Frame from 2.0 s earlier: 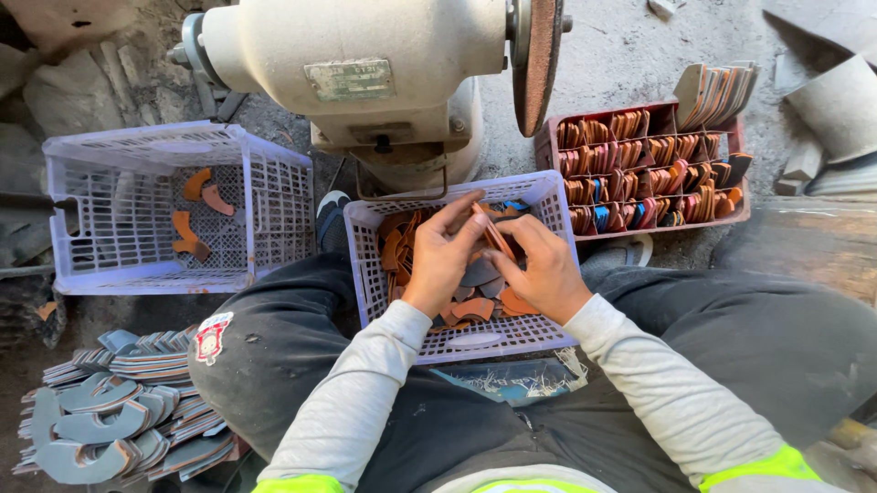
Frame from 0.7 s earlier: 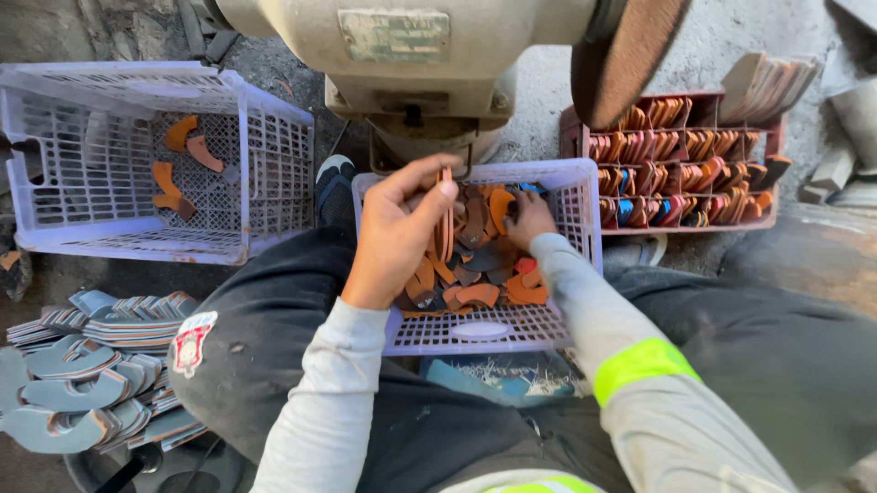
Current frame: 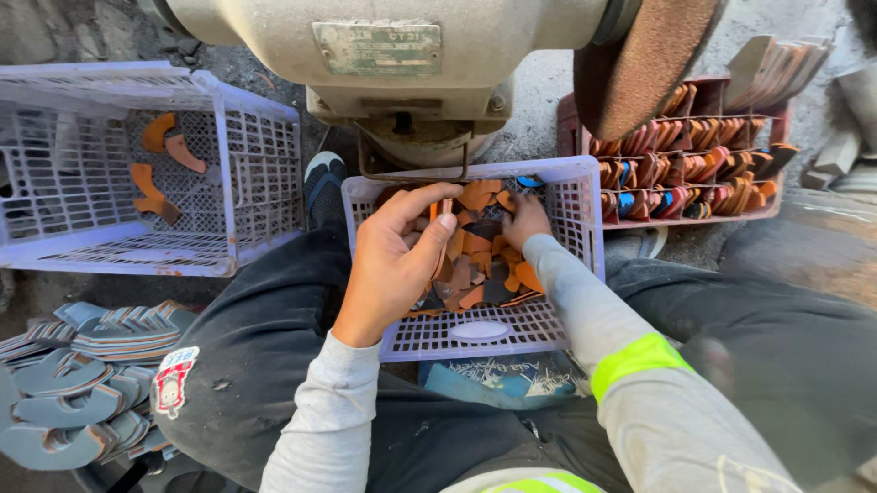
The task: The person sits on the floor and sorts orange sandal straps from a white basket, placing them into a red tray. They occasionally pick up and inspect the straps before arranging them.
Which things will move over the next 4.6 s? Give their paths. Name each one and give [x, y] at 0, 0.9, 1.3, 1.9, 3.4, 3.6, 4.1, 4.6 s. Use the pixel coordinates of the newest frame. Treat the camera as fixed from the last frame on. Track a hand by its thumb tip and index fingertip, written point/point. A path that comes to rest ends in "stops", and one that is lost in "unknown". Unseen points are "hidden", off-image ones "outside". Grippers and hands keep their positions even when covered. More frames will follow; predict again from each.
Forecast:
bunch of orange sandal straps: [441, 226] [413, 211] [413, 202] [399, 204] [392, 219] stops
left hand: [454, 220]/[457, 192] [427, 209]/[429, 180] [425, 202]/[424, 175] [411, 206]/[407, 176] [404, 218]/[405, 189] [408, 221]/[409, 199] stops
right hand: [497, 211]/[504, 192] [431, 188]/[444, 177] [417, 250]/[429, 215] [436, 222]/[447, 194] [514, 243]/[518, 235] [495, 210]/[500, 204] [453, 258]/[447, 236] [503, 235]/[520, 203]

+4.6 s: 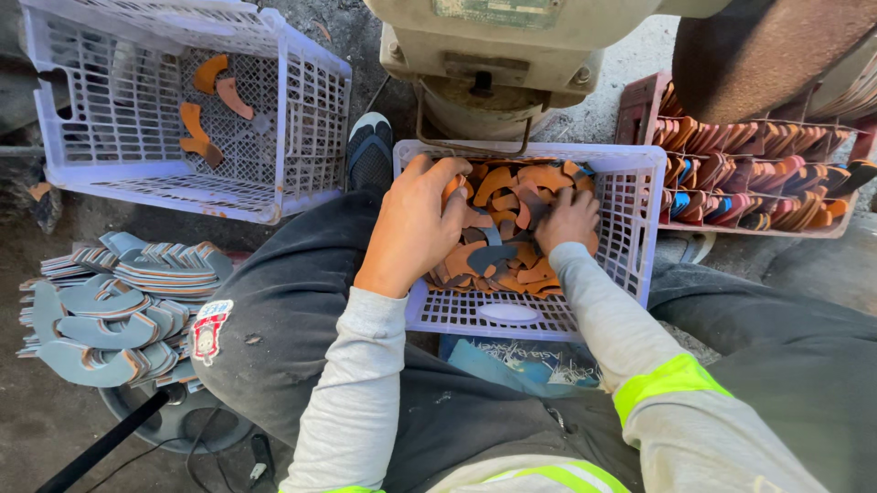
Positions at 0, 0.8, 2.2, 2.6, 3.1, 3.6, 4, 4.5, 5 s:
bunch of orange sandal straps: [454, 188] hidden [512, 235] [529, 257] [569, 244] [557, 253] [567, 241] [565, 237] [550, 262]
left hand: [460, 190]/[465, 167] [478, 219]/[478, 210] [502, 243]/[498, 234] [542, 289]/[528, 279] [499, 251]/[492, 247] [527, 235]/[531, 222] [524, 226]/[534, 212] [533, 219]/[550, 210] [534, 224]/[541, 199]
right hand: [543, 219]/[566, 188] [541, 217]/[547, 199] [602, 234]/[606, 225] [547, 277]/[540, 267] [581, 245]/[569, 230] [570, 256]/[566, 235] [589, 247]/[594, 235] [580, 255]/[583, 236] [554, 301]/[556, 251]

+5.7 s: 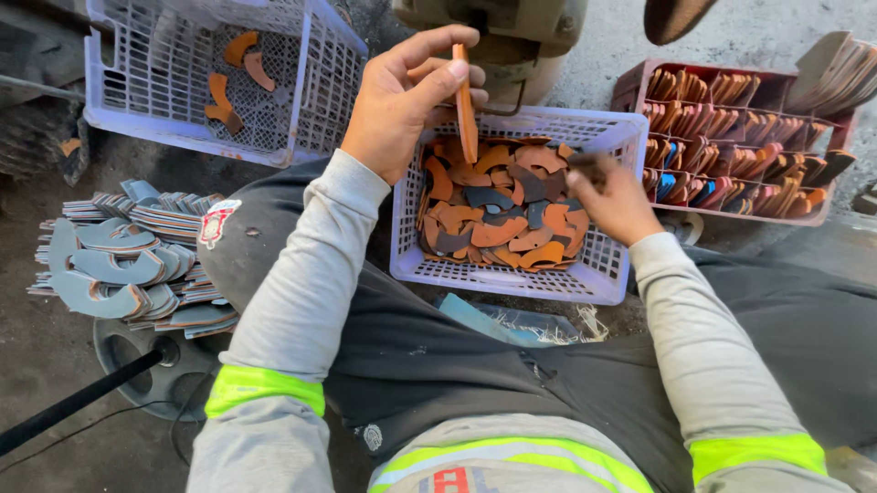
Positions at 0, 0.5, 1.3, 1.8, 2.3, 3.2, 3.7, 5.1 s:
bunch of orange sandal straps: [465, 107] [440, 90] [424, 84] [431, 81] [433, 98] [426, 86] [432, 98] [456, 149]
left hand: [455, 68]/[467, 35] [438, 60]/[444, 31] [424, 58]/[432, 28] [431, 55]/[439, 28] [436, 71]/[445, 43] [431, 65]/[438, 36] [434, 95]/[445, 88] [469, 169]/[467, 170]
right hand: [569, 180]/[574, 163] [491, 208]/[496, 199] [496, 166]/[497, 141] [487, 185]/[494, 174] [515, 184]/[510, 177] [481, 191]/[478, 161] [485, 192]/[496, 179] [527, 217]/[539, 197]

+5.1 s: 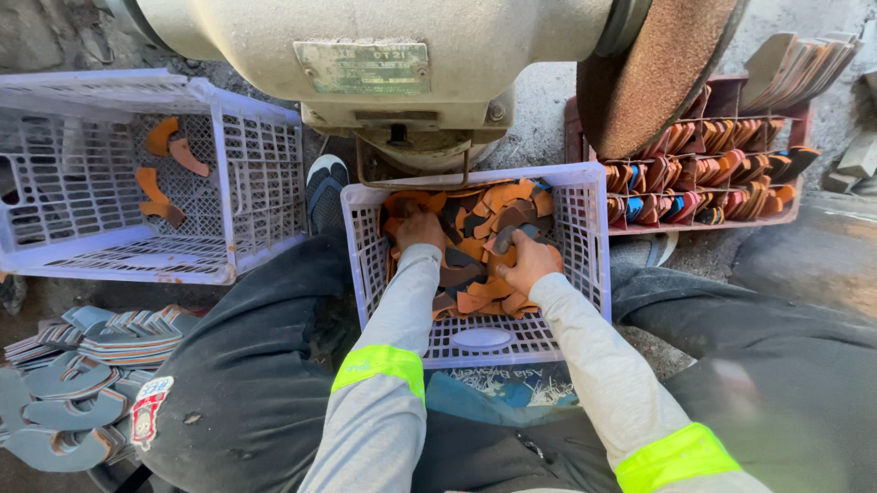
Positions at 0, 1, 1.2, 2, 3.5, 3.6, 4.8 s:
bunch of orange sandal straps: [415, 204] [438, 214] [445, 221] [478, 251] [464, 310] [465, 289] [416, 235]
left hand: [433, 224]/[431, 223] [452, 231]/[449, 227] [454, 213]/[460, 195] [477, 273]/[468, 246] [473, 264]/[478, 268] [462, 246]/[480, 251] [390, 217]/[402, 202]
right hand: [501, 269]/[509, 245] [499, 262]/[507, 247] [502, 262]/[511, 240] [525, 239]/[539, 213] [539, 302]/[533, 289] [538, 289]/[532, 273] [456, 203]/[468, 189]

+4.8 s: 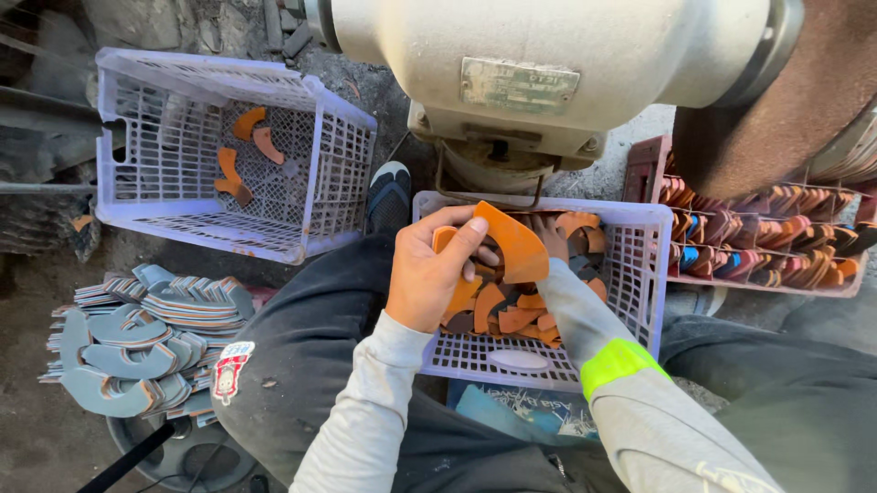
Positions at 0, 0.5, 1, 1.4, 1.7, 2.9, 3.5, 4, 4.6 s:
bunch of orange sandal straps: [499, 246] [503, 235] [521, 266] [531, 302] [546, 307] [558, 298] [581, 308] [623, 297] [611, 293]
left hand: [480, 225]/[489, 215] [481, 212]/[490, 203] [513, 241]/[520, 231] [557, 258]/[566, 243] [550, 251]/[559, 228] [587, 250]/[593, 233] [598, 246]/[608, 236] [647, 313]/[644, 260] [633, 294]/[636, 252]
right hand: [510, 227]/[523, 216] [508, 241]/[516, 229] [623, 283]/[620, 271] [599, 291]/[602, 271] [574, 336]/[592, 310] [628, 304]/[599, 293] [619, 352]/[627, 303] [609, 331]/[628, 294] [612, 331]/[620, 294]

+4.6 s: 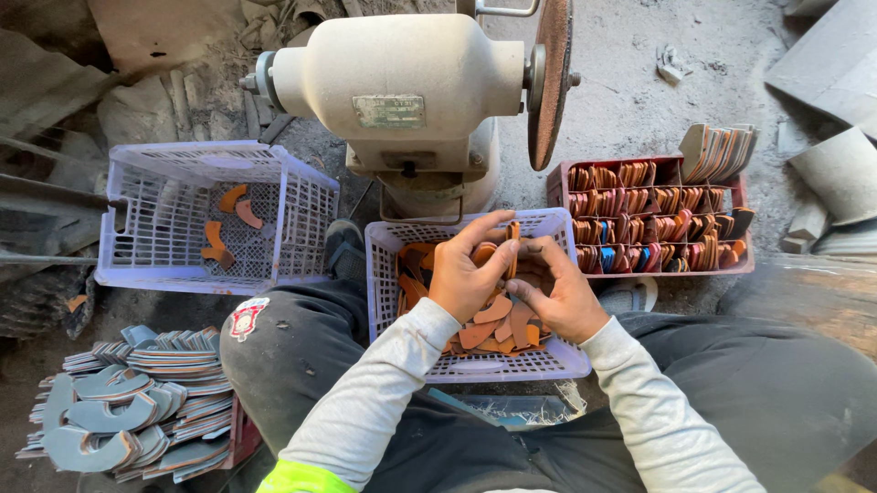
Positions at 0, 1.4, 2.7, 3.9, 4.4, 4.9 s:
bunch of orange sandal straps: [502, 252] [516, 243] [343, 223] [448, 290] [481, 281] [482, 276]
left hand: [512, 246]/[510, 216] [526, 245]/[504, 205] [352, 201]/[336, 181] [469, 250]/[470, 240] [495, 243]/[494, 232] [486, 238]/[499, 226]
right hand: [510, 284]/[512, 255] [529, 276]/[525, 245] [431, 283]/[449, 272] [536, 287]/[530, 278] [498, 290]/[500, 256] [500, 307]/[519, 251]

